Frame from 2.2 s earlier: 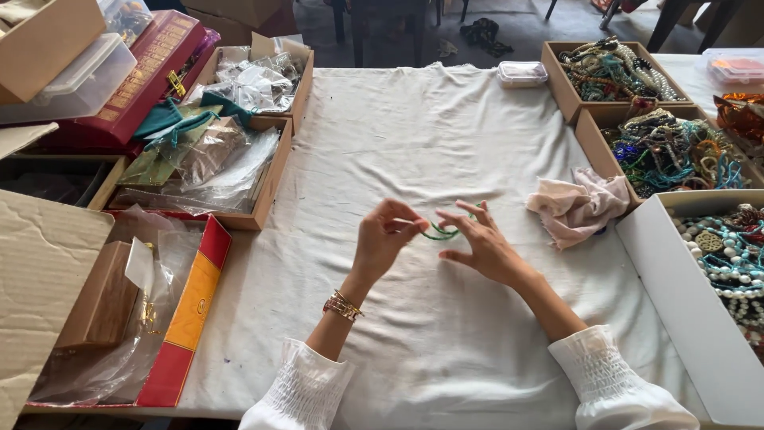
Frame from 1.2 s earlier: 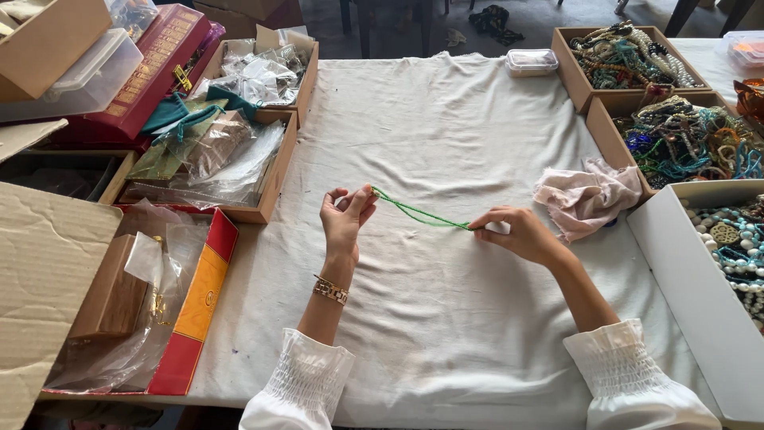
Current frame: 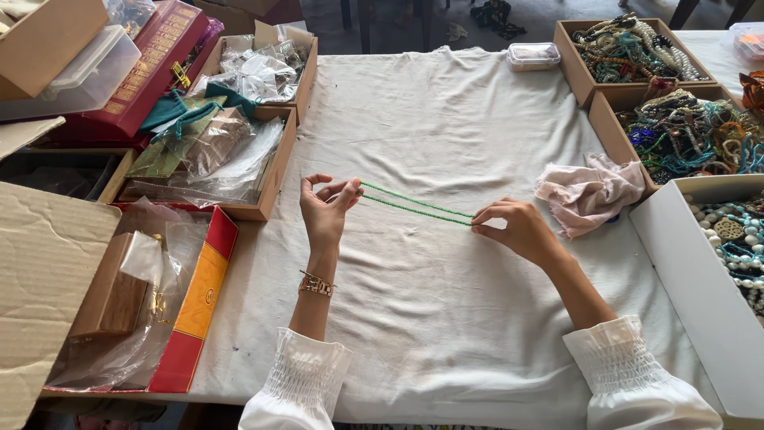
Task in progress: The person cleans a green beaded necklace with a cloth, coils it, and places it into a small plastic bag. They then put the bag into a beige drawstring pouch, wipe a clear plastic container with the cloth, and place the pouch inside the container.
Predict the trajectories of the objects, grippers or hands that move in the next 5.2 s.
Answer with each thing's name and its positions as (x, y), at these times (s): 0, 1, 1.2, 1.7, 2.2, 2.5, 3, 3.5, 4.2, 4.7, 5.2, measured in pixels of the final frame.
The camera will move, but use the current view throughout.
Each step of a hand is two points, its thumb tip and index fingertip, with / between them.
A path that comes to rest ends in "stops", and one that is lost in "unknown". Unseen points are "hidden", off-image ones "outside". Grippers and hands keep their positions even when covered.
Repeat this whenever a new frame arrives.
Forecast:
green beaded necklace: (415, 207) (432, 233) (434, 234) (451, 214) (448, 230) (435, 231) (448, 211) (453, 225) (449, 224) (459, 221) (434, 206)
left hand: (355, 180)/(332, 176) (427, 211)/(412, 198) (433, 215)/(420, 201) (400, 208)/(392, 195) (449, 231)/(453, 213) (431, 212)/(430, 202) (418, 210)/(415, 206) (434, 239)/(428, 224) (430, 240)/(427, 234) (439, 247)/(437, 241) (409, 202)/(409, 193)
right hand: (475, 231)/(474, 224) (454, 228)/(452, 215) (454, 226)/(453, 218) (503, 191)/(504, 177) (451, 228)/(451, 201) (455, 224)/(439, 208) (475, 217)/(469, 208) (476, 219)/(480, 216) (466, 216)/(464, 207) (478, 206)/(477, 196) (456, 224)/(452, 216)

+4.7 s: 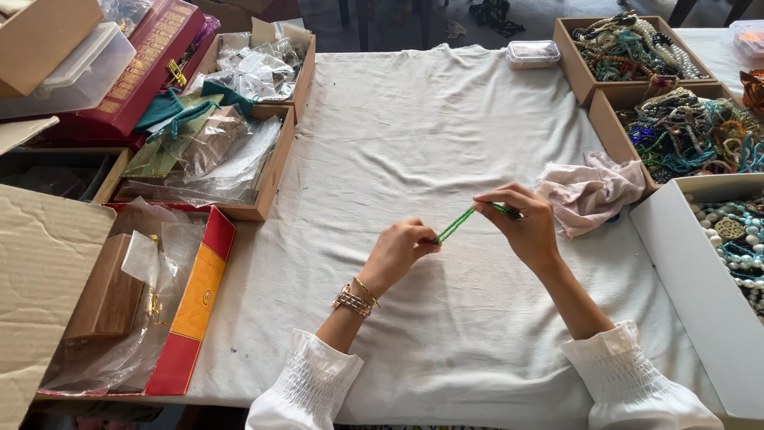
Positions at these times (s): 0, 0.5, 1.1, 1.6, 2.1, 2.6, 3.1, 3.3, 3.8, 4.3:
green beaded necklace: (458, 222) (433, 207) (425, 247) (433, 251) (441, 250) (457, 213) (459, 230) (449, 246) (424, 227) (446, 226)
left hand: (439, 248)/(436, 242) (408, 203)/(408, 195) (428, 211)/(434, 207) (439, 221)/(429, 197) (447, 232)/(433, 196) (432, 233)/(435, 234) (440, 237)/(450, 244) (429, 220)/(446, 220) (416, 204)/(418, 187) (441, 237)/(437, 234)
right hand: (477, 207)/(476, 197) (455, 225)/(451, 217) (455, 218)/(446, 213) (452, 228)/(448, 220) (458, 221)/(453, 216) (491, 198)/(486, 191) (489, 198)/(489, 187) (464, 216)/(440, 207) (435, 246)/(418, 237) (457, 226)/(450, 216)

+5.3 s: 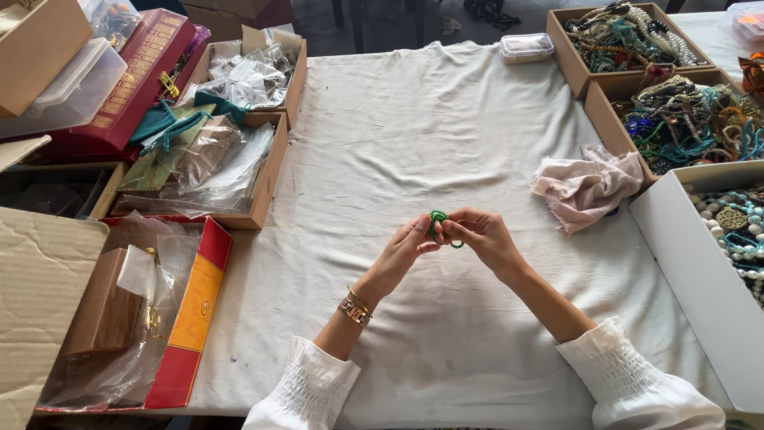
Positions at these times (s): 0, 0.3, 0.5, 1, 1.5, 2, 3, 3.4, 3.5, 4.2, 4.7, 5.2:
left hand: (423, 217)/(439, 235) (435, 223)/(447, 224) (432, 224)/(436, 217) (437, 236)/(432, 222) (417, 239)/(426, 225) (432, 244)/(433, 237) (427, 242)/(425, 231) (433, 240)/(431, 233) (434, 238)/(431, 233) (439, 263)/(396, 203) (458, 296)/(404, 237) (208, 238)/(192, 232)
right hand: (447, 225)/(437, 223) (447, 220)/(439, 219) (457, 211)/(450, 210) (445, 228)/(443, 226) (449, 229)/(446, 215) (448, 226)/(446, 219) (451, 234)/(442, 214) (447, 238)/(441, 226) (447, 238)/(441, 227) (447, 260)/(454, 200) (454, 261)/(454, 199) (456, 263)/(459, 203)

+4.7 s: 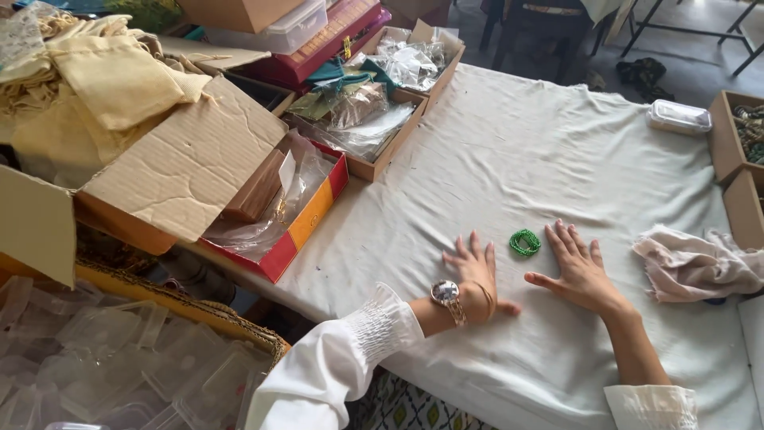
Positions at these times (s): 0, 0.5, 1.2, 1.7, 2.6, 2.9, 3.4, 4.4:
small clear plastic bag: (286, 173) (286, 173) (426, 139) (550, 239) (537, 234) (544, 237) (542, 237) (555, 230)
left hand: (518, 314)/(488, 242) (339, 171)/(330, 162) (433, 149)/(434, 135) (533, 224)/(541, 229) (535, 229)/(528, 207) (548, 249)/(556, 229) (556, 251)/(544, 233) (543, 236)/(542, 219)
right hand: (527, 281)/(551, 226) (530, 284)/(555, 232) (524, 279)/(552, 227) (589, 224)/(559, 211) (564, 238)/(562, 229) (559, 239)/(552, 233) (559, 239)/(551, 235) (554, 243)/(554, 241)

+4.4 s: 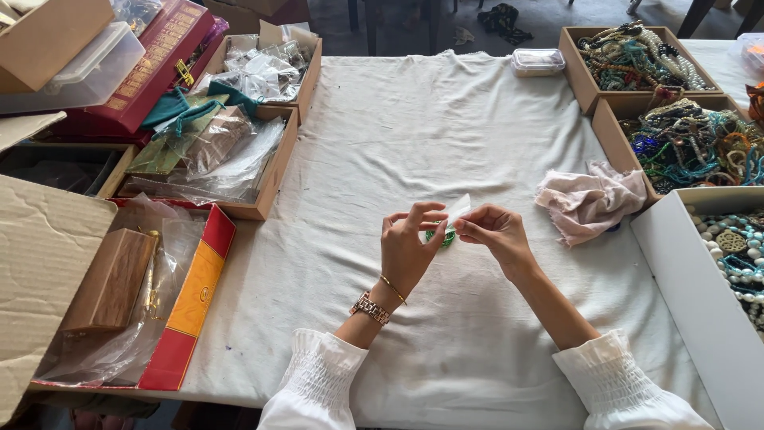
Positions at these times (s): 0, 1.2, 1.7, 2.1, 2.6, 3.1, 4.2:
small clear plastic bag: (457, 214) (450, 228) (452, 227) (462, 227) (433, 206) stops
left hand: (448, 224)/(442, 207) (446, 224)/(439, 215) (456, 230)/(449, 214) (464, 246)/(461, 207) (445, 223)/(429, 190) stops
right hand: (461, 224)/(462, 221) (459, 224)/(468, 224) (464, 221)/(462, 215) (467, 224)/(466, 216) (465, 215)/(463, 204) (436, 247)/(444, 218) (445, 244)/(443, 231)

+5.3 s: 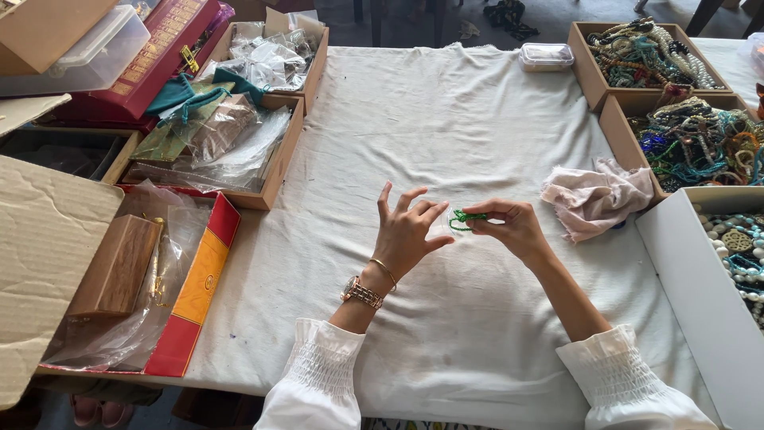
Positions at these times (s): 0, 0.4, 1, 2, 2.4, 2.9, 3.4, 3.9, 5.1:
green beaded necklace: (464, 219) (463, 225) (458, 220) (448, 223) (444, 225) (437, 210) (453, 226) (458, 236) (460, 218)
small clear plastic bag: (446, 222) (452, 228) (449, 223) (448, 222) (445, 223) (439, 208) (451, 217) (458, 230) (459, 215)
left hand: (454, 244)/(447, 207) (459, 246)/(454, 210) (459, 244)/(451, 206) (464, 239)/(451, 203) (464, 238)/(451, 204) (459, 220)/(437, 185) (458, 221)/(445, 194) (449, 216)/(448, 208) (485, 306)/(465, 226)
right hand: (474, 224)/(468, 210) (466, 230)/(460, 218) (465, 229)/(463, 210) (467, 223)/(464, 214) (469, 219)/(465, 210) (454, 233)/(460, 199) (463, 222)/(462, 198) (472, 217)/(470, 212) (470, 244)/(469, 199)

